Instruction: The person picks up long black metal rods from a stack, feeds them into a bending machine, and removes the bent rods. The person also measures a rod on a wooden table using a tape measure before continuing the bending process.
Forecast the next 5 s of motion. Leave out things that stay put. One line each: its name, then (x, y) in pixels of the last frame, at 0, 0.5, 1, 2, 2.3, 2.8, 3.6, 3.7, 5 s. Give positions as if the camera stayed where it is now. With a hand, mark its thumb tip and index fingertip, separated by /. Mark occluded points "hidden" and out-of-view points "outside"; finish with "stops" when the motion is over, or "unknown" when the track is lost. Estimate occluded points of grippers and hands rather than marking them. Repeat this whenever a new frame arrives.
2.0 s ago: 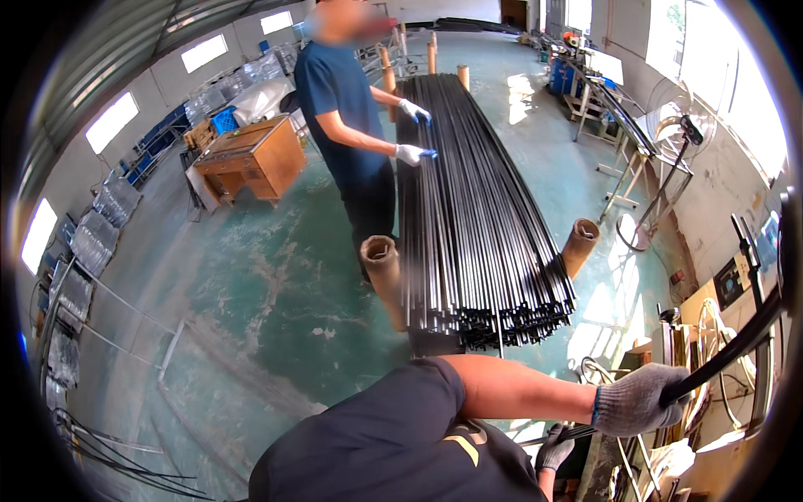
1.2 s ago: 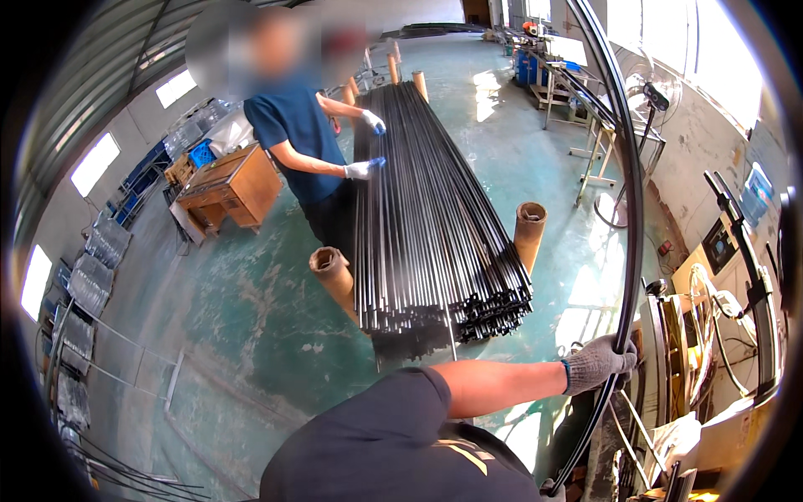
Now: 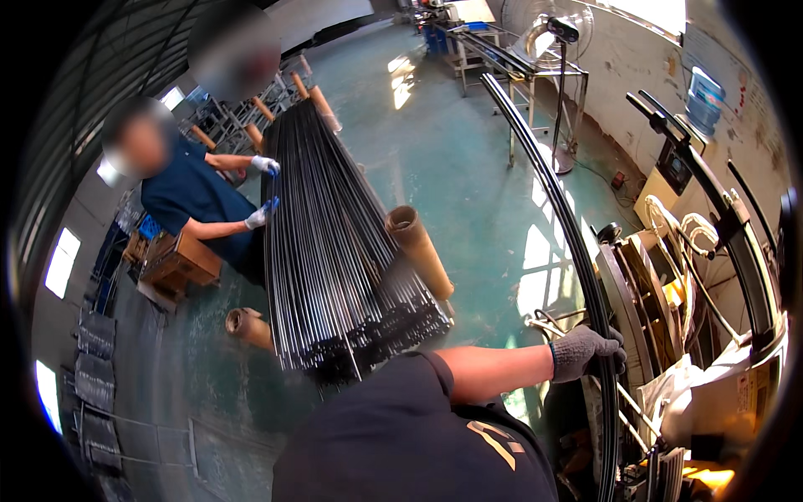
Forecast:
bundle of long black metal rods: (609, 420) (604, 422) (612, 437) (593, 396) (594, 407) (601, 490) (663, 498) (664, 497) (658, 492)
left hand: (618, 341)/(619, 337) (602, 287)/(606, 299) (631, 352)/(630, 359) (580, 322)/(580, 331) (577, 324)/(577, 333) (553, 296)/(558, 303) (648, 296)/(654, 302) (650, 295)/(656, 299) (669, 364)/(670, 371)
right hand: outside outside outside (635, 405)/(630, 399) (634, 429)/(631, 421) outside unknown

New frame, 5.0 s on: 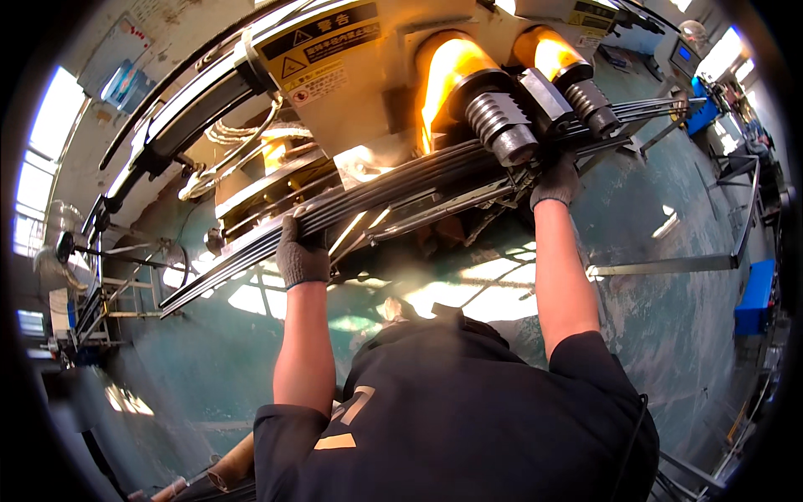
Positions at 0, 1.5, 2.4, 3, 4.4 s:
bundle of long black metal rods: (458, 163) (298, 236) (187, 407) hidden hidden
left hand: (284, 217)/(295, 209) (161, 299)/(170, 292) unknown
right hand: (569, 141)/(552, 137) (498, 289)/(499, 304) (224, 480)/(198, 480) unknown

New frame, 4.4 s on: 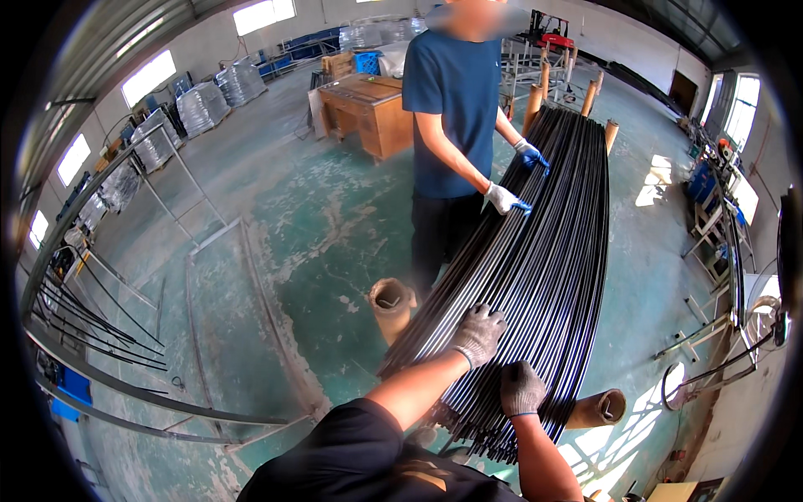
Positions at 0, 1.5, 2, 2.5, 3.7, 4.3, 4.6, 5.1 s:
right hand: (509, 368)/(514, 372) (517, 360)/(515, 356) (507, 367)/(505, 365) (562, 228)/(587, 182) (513, 339)/(516, 336) stops

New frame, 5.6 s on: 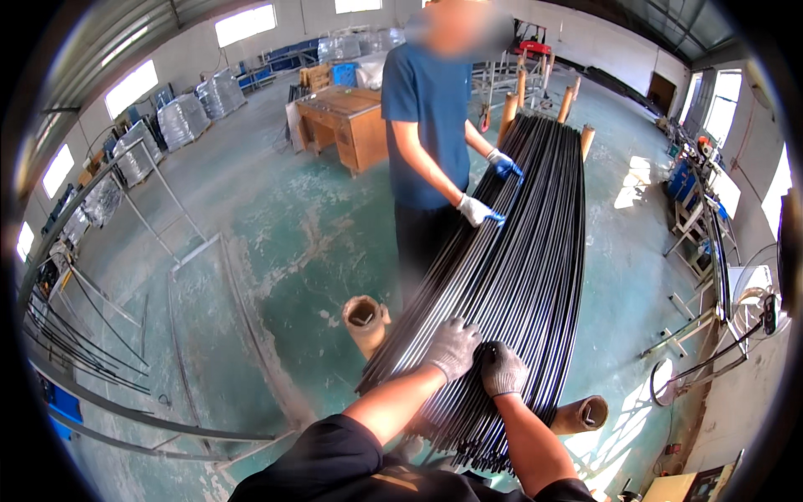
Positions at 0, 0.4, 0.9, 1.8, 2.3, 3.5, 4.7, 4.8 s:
right hand: (488, 350)/(490, 349) (486, 350)/(489, 348) (638, 368)/(639, 356) (578, 405)/(590, 390) (561, 209)/(586, 163) (556, 397)/(569, 386) (571, 245)/(603, 182) (565, 226)/(601, 161)

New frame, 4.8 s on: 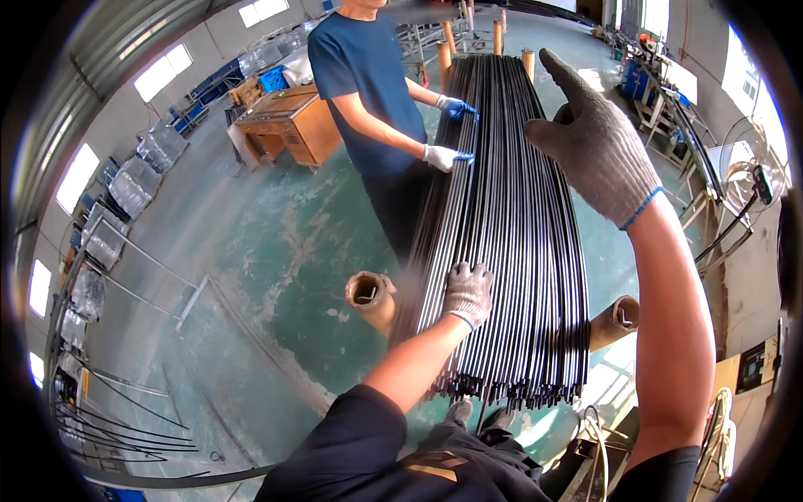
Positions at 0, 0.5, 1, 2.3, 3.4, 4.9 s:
left hand: (482, 288)/(485, 275) (485, 291)/(486, 272) (487, 301)/(483, 278) (556, 302)/(558, 283) (719, 339)/(714, 349) (685, 387)/(681, 393)
right hand: (542, 123)/(556, 53) (543, 177)/(554, 80) (608, 342)/(625, 250) outside/(577, 495) outside outside

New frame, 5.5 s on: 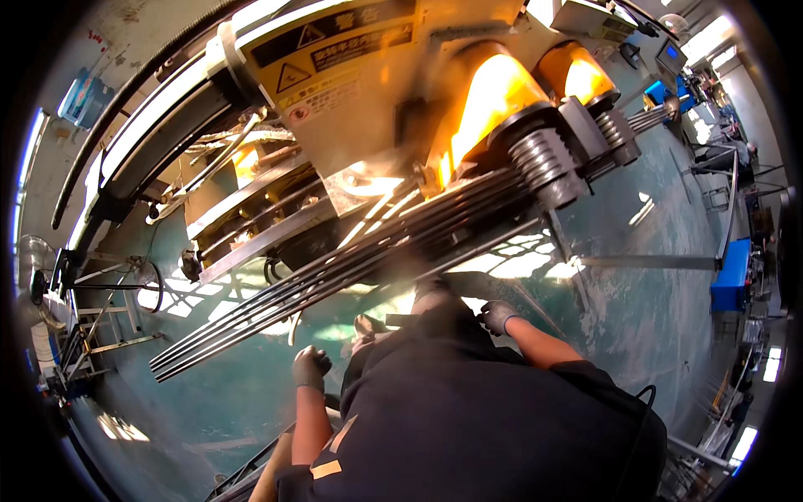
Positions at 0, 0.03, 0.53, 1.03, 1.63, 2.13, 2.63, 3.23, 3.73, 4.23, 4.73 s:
bundle of long black metal rods: (508, 188) (508, 188) (508, 188) (508, 188) (508, 188) (572, 169) (551, 175) (572, 177) (566, 166) (560, 179) (560, 175)
left hand: (317, 346)/(318, 350) (313, 347)/(314, 351) (389, 330)/(391, 331) (363, 369)/(365, 369) (350, 315)/(356, 312) (93, 253)/(132, 187) unknown
right hand: (479, 317)/(484, 317) (482, 311)/(486, 311) (507, 291)/(509, 297) (526, 306)/(529, 299) (533, 249)/(528, 243) (570, 166)/(560, 156) (527, 141)/(527, 124) (554, 120)/(543, 114) (533, 117)/(523, 116) (539, 117)/(527, 115) (540, 122)/(528, 123)

